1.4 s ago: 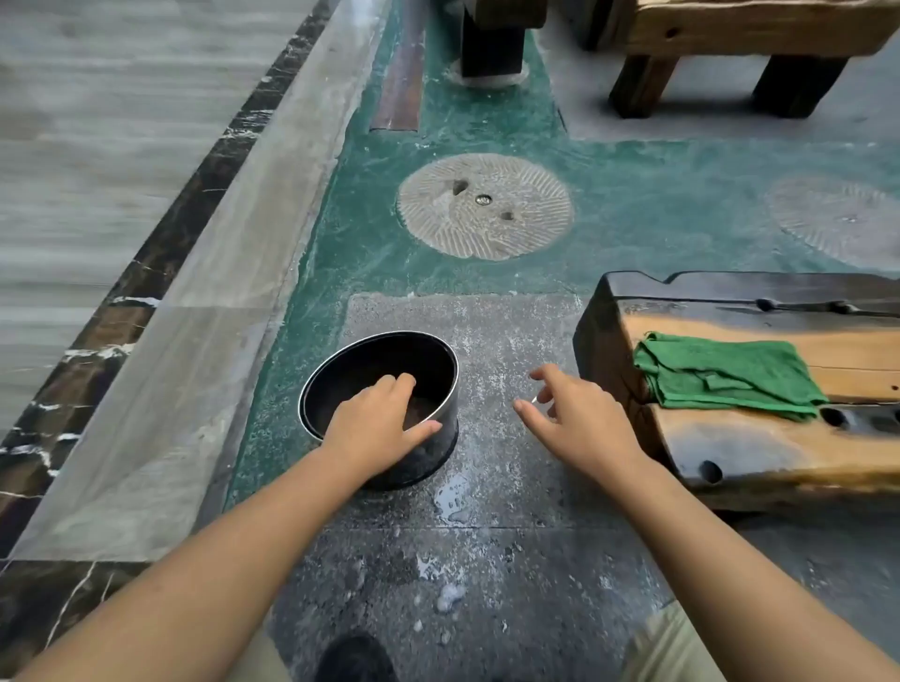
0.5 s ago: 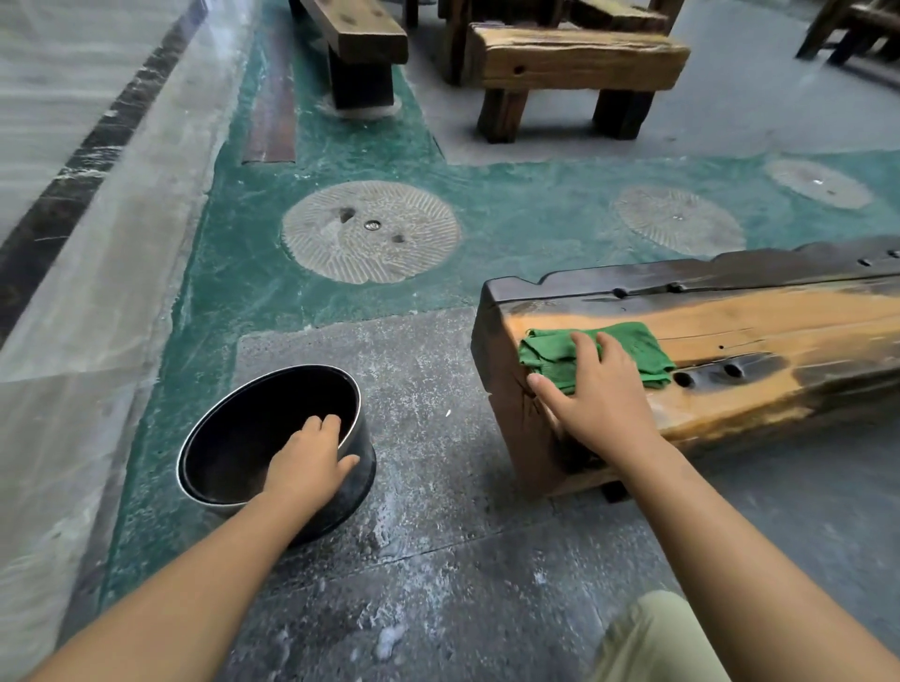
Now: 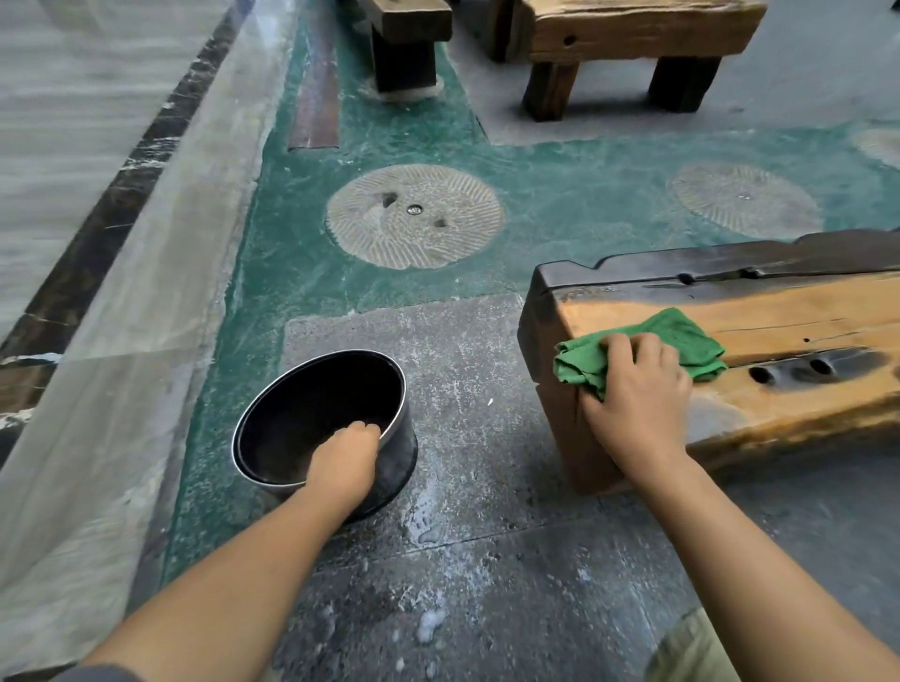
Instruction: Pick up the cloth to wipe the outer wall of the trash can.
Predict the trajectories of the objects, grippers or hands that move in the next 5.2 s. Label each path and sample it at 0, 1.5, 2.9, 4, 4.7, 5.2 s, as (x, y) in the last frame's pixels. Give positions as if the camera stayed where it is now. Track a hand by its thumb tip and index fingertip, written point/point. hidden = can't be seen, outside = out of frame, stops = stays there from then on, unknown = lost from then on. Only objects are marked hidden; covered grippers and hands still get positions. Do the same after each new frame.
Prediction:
black trash can with silver rim: (325, 432) (334, 470) (331, 455) (334, 463) (331, 455) (320, 463)
green cloth: (640, 352) (336, 409) (305, 448) (391, 444) (335, 472) (395, 452)
left hand: (370, 451)/(369, 448) (303, 403)/(299, 429) (273, 401)/(273, 425) (293, 403)/(275, 418) (279, 405)/(259, 417) (290, 414)/(280, 430)
right hand: (586, 400)/(613, 359) (363, 367)/(351, 386) (298, 437)/(309, 396) (380, 415)/(384, 393) (330, 502)/(328, 457) (390, 422)/(390, 396)

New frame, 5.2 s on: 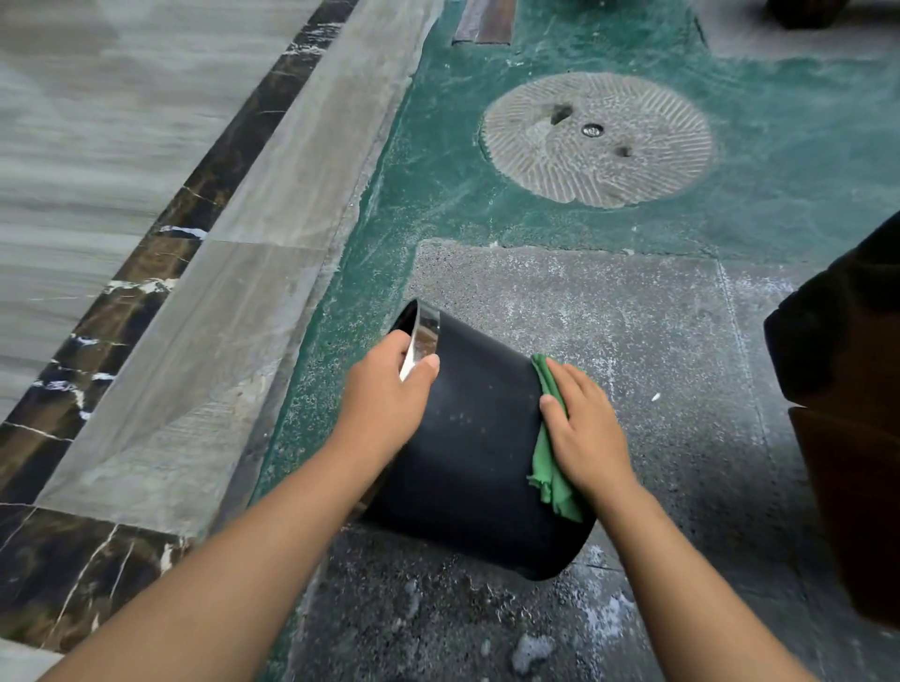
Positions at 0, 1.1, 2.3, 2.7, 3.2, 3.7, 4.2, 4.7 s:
black trash can with silver rim: (467, 443) (431, 587) (391, 643) (497, 445) (501, 418) (473, 428) (472, 432) (456, 452)
green cloth: (551, 443) (518, 644) outside (564, 538) (571, 473) (431, 387) (442, 383) (458, 423)
left hand: (431, 357)/(413, 374) (424, 402)/(385, 447) (402, 461)/(362, 498) (517, 443)/(468, 471) (494, 427)/(457, 464) (432, 439)/(421, 472) (430, 454)/(398, 483) (370, 394)/(368, 435)
right hand: (546, 397)/(549, 361) (507, 599)/(539, 518) (489, 671)/(506, 575) (590, 503)/(602, 455) (570, 475)/(587, 431) (442, 418)/(431, 360) (408, 339)/(419, 288) (444, 388)/(442, 345)

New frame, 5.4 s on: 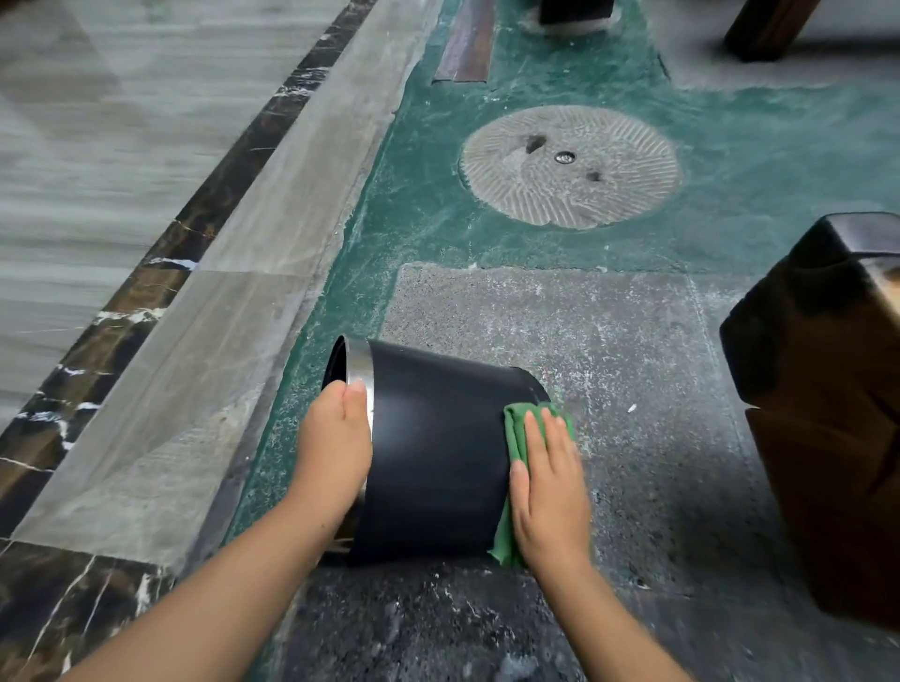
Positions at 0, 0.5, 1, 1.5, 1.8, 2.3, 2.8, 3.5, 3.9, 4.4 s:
black trash can with silver rim: (433, 454) (418, 451) (407, 471) (404, 526) (405, 557) (355, 678) hidden (413, 587) (358, 622) (380, 634)
green cloth: (523, 471) (526, 444) (511, 422) (460, 435) (527, 495) (426, 637) (496, 607) (541, 592) (491, 576) (460, 553)
left hand: (354, 383)/(350, 418) (384, 401)/(366, 442) (423, 454)/(400, 490) (406, 485)/(389, 518) (376, 506)/(357, 544) (346, 402)/(314, 450) (380, 400)/(349, 459) (347, 483)/(336, 512) (346, 480)/(321, 529) (465, 484)/(426, 507)
right hand: (519, 460)/(531, 419) (525, 399)/(527, 375) (482, 339)/(472, 356) (437, 338)/(430, 343) (514, 391)/(500, 402) (431, 510)/(458, 460) (530, 489)/(540, 447) (558, 504)/(571, 468) (495, 466)/(503, 435) (482, 427)/(482, 379)

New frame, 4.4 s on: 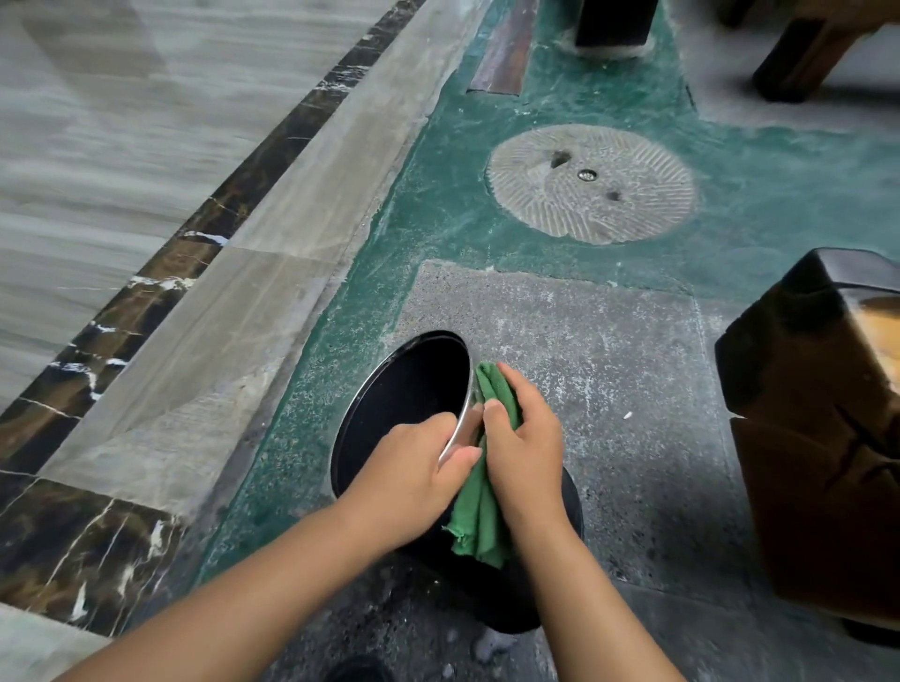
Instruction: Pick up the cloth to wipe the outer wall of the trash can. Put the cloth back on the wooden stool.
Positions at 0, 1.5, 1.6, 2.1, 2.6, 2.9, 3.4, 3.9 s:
black trash can with silver rim: (447, 471) outside stops
green cloth: (482, 471) (734, 559) (853, 570) hidden outside outside hidden hidden
left hand: (475, 449)/(440, 464) (600, 390)/(586, 390) (643, 381)/(628, 383) outside outside outside/(891, 368) outside unknown
right hand: (493, 404)/(497, 363) (600, 491)/(573, 458) (660, 498)/(635, 465) outside outside outside outside unknown

